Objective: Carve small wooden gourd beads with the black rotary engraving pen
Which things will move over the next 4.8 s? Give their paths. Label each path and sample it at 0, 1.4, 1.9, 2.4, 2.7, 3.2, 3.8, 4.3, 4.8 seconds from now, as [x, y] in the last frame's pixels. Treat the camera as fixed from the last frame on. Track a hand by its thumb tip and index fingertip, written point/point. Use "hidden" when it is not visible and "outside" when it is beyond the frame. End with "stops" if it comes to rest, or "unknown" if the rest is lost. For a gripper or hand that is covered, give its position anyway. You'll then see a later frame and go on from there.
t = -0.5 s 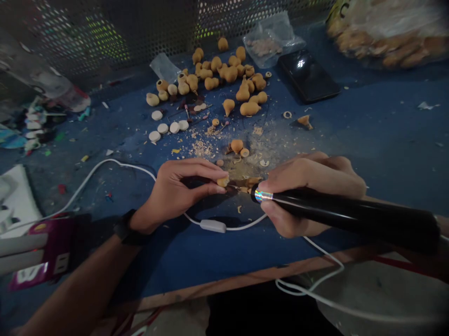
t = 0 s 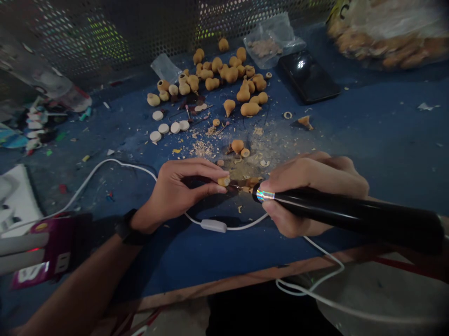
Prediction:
left hand: [234, 191]/[229, 180] [233, 187]/[230, 179] [232, 187]/[231, 178] [232, 187]/[232, 177] [232, 187]/[233, 179] [232, 189]/[230, 179] [227, 182]/[230, 175] [232, 189]/[229, 176] [232, 191]/[230, 178]

